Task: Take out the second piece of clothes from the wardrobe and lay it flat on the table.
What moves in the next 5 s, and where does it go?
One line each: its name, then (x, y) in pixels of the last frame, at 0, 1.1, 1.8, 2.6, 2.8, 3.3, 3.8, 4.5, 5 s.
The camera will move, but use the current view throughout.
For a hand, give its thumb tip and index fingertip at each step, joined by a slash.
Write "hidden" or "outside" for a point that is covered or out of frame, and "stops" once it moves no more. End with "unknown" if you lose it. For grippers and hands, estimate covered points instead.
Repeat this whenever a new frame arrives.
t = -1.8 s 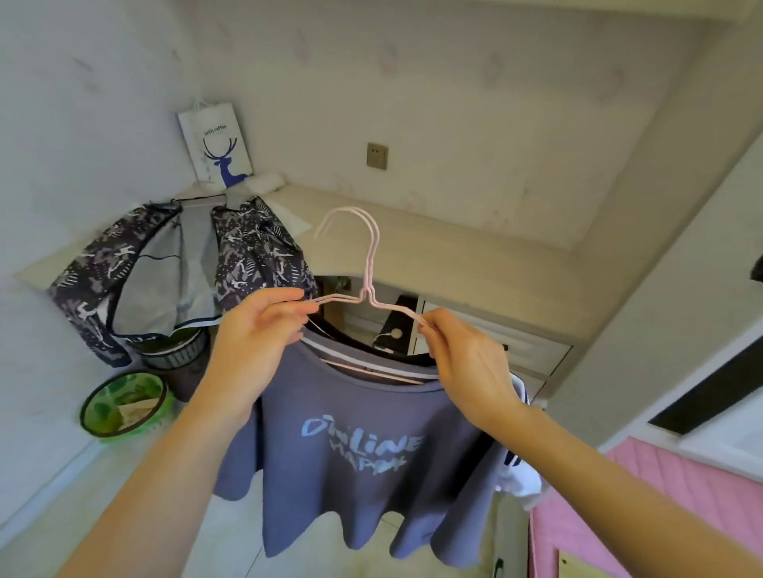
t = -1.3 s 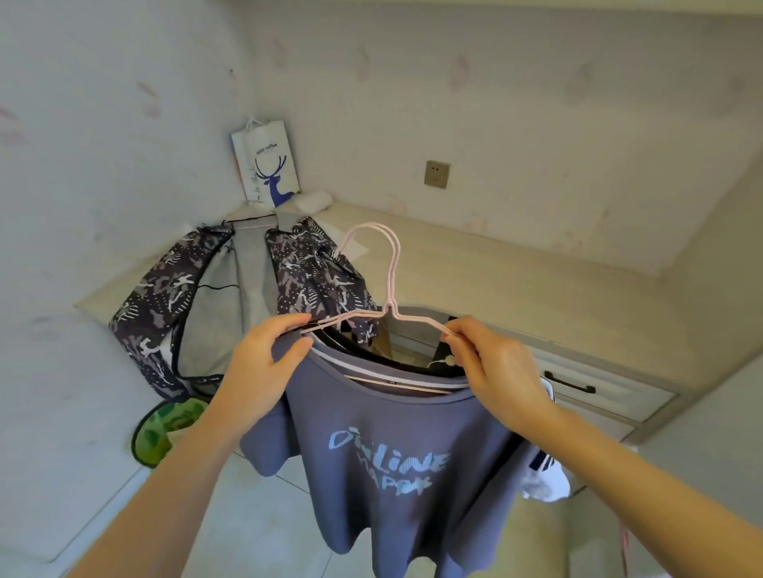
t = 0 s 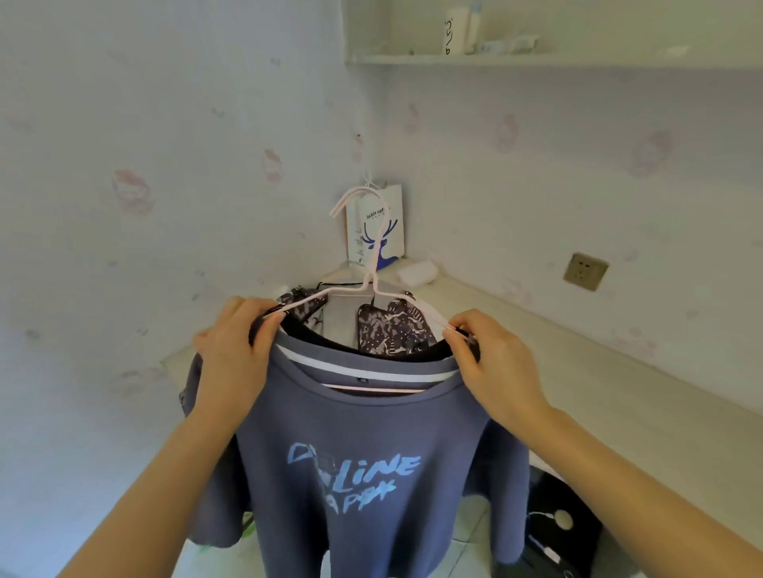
grey printed T-shirt bunch on pink hangers: (355, 477) (360, 392) (366, 450) (364, 429) (364, 432) (362, 444) (358, 450) (374, 421) (374, 421)
left hand: (275, 312)/(280, 309) (296, 227)/(297, 231) (306, 284)/(297, 302) (291, 274)/(288, 280) (291, 281)/(289, 286) (333, 298)/(332, 291) (335, 306)/(333, 290) (333, 345)/(333, 329) (323, 378)/(328, 370)
right hand: (449, 333)/(448, 333) (380, 226)/(379, 231) (388, 273)/(390, 279) (379, 262)/(379, 267) (380, 271)/(381, 276) (380, 277)/(382, 282) (379, 281)/(383, 276) (375, 335)/(381, 322) (377, 385)/(389, 371)

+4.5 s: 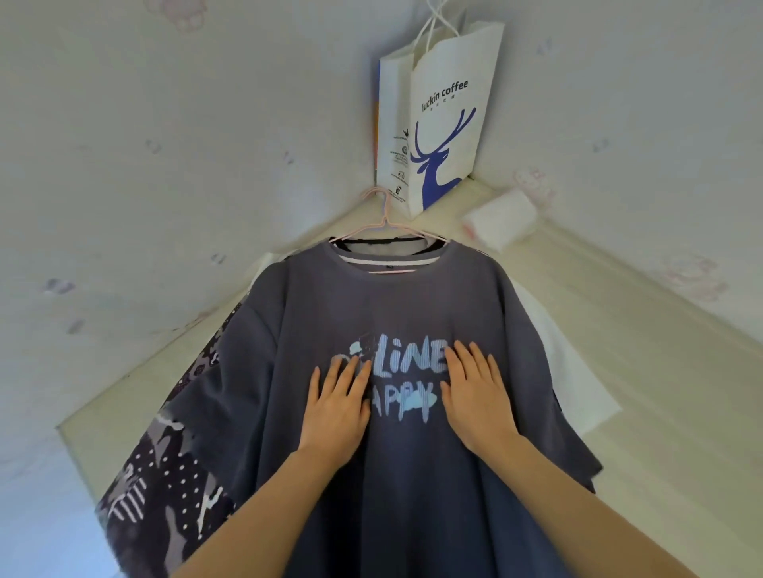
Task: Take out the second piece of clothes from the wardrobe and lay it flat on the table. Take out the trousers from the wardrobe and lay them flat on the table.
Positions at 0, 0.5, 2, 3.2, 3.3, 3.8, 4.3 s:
left hand: (366, 395)/(364, 358) (358, 503)/(363, 470) unknown
right hand: (444, 379)/(451, 345) (466, 530)/(482, 483) unknown

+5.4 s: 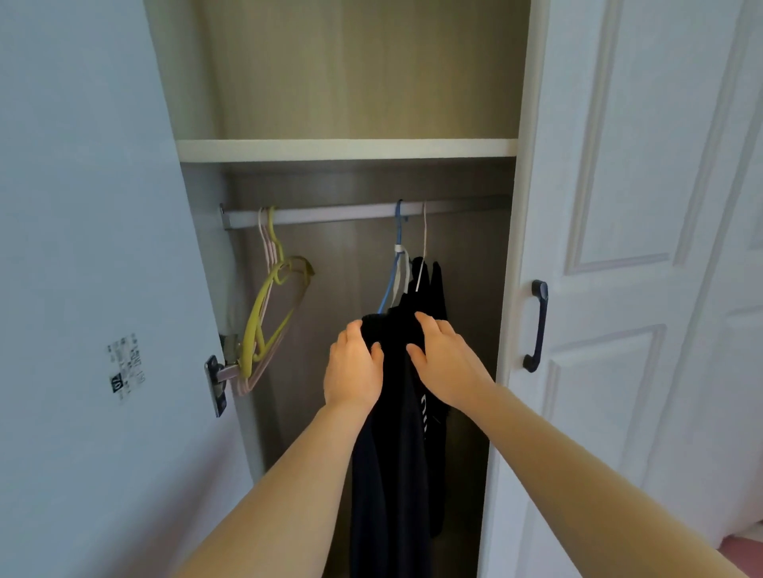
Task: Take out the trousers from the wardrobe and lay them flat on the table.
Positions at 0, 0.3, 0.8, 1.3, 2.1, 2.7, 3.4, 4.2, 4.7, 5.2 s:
black trousers and black top on hangers: (399, 441) (399, 441) (412, 396) (422, 396) (426, 395) (449, 451) outside hidden hidden hidden
left hand: (375, 340)/(360, 320) (379, 321)/(370, 306) (401, 282)/(402, 279) (403, 262)/(411, 261) (404, 241)/(410, 236) (418, 266)/(426, 267) unknown
right hand: (408, 342)/(418, 308) (396, 327)/(417, 304) (435, 311)/(443, 292) (425, 292)/(424, 281) (435, 273)/(425, 261) (480, 302)/(464, 294) unknown

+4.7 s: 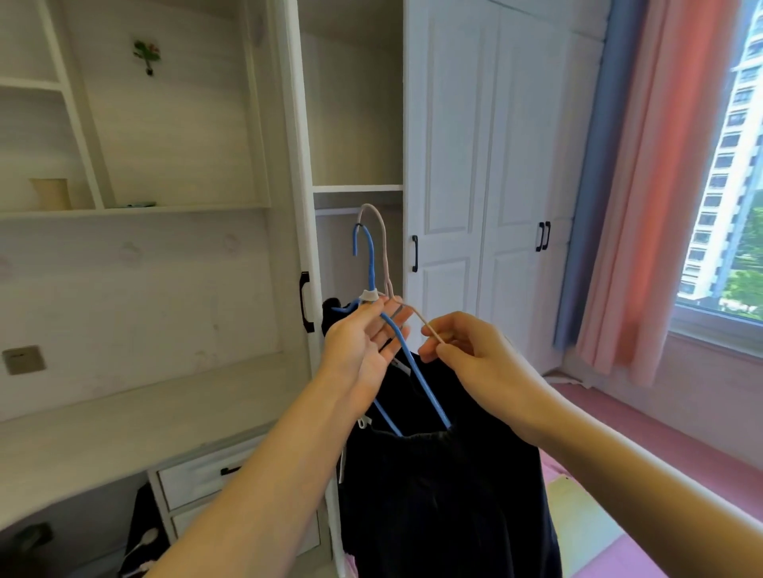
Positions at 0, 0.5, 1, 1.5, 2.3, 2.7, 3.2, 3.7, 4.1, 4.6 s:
black trousers and black top on hangers: (441, 501) (413, 541) outside outside outside outside outside outside outside outside
left hand: (384, 303)/(395, 298) (348, 324)/(363, 320) (355, 384)/(357, 410) (263, 400)/(269, 387) (46, 505)/(32, 519) outside outside outside outside outside
right hand: (437, 342)/(419, 334) (412, 381)/(392, 375) (367, 420)/(359, 451) (362, 410)/(377, 436) (169, 440)/(202, 476) (29, 513)/(92, 519) (2, 533)/(23, 507) outside outside outside

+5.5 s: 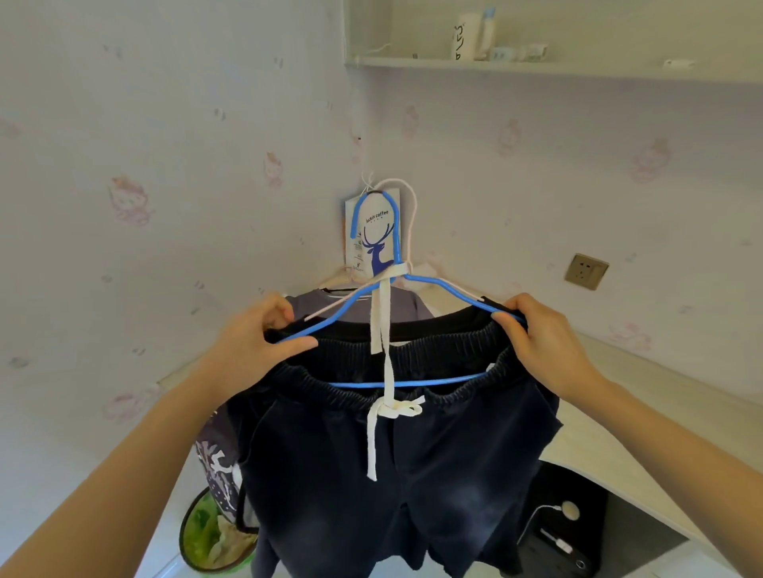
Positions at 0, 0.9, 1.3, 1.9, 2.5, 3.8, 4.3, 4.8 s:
black trousers and black top on hangers: (391, 465) (358, 368) (360, 374) (361, 409) (360, 377) (368, 396) (357, 409) (357, 409)
left hand: (311, 339)/(286, 326) (287, 225)/(274, 226) (312, 260)/(298, 269) (285, 302)/(290, 318) (285, 271)/(286, 288) (344, 313)/(339, 295) (346, 330)/(340, 315) (348, 379)/(346, 364)
right hand: (495, 313)/(499, 319) (427, 226)/(429, 228) (404, 258)/(407, 262) (396, 284)/(399, 288) (390, 256)/(394, 263) (391, 286)/(388, 282) (390, 319)/(392, 304) (393, 373)/(398, 356)

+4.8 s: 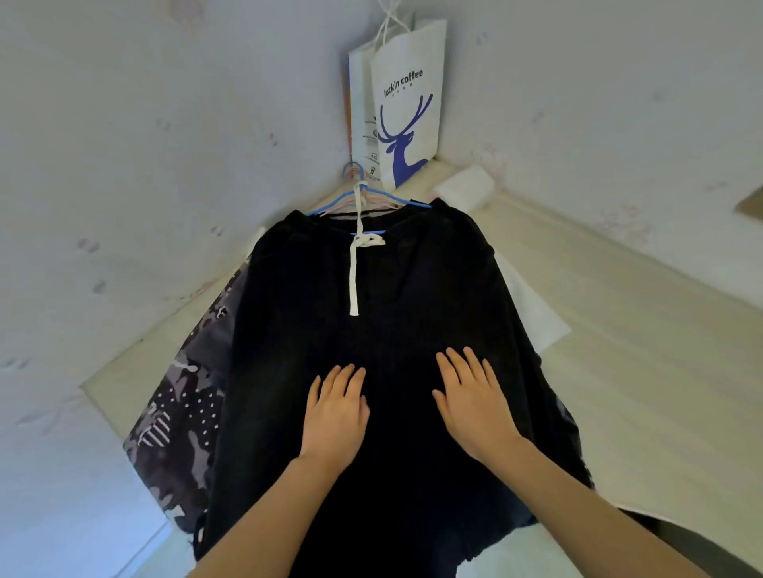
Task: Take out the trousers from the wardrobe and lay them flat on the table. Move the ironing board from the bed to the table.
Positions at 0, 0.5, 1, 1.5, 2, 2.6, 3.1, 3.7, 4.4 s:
left hand: (363, 394)/(360, 365) (412, 547)/(419, 504) outside unknown
right hand: (436, 388)/(442, 352) (503, 577)/(509, 534) outside unknown

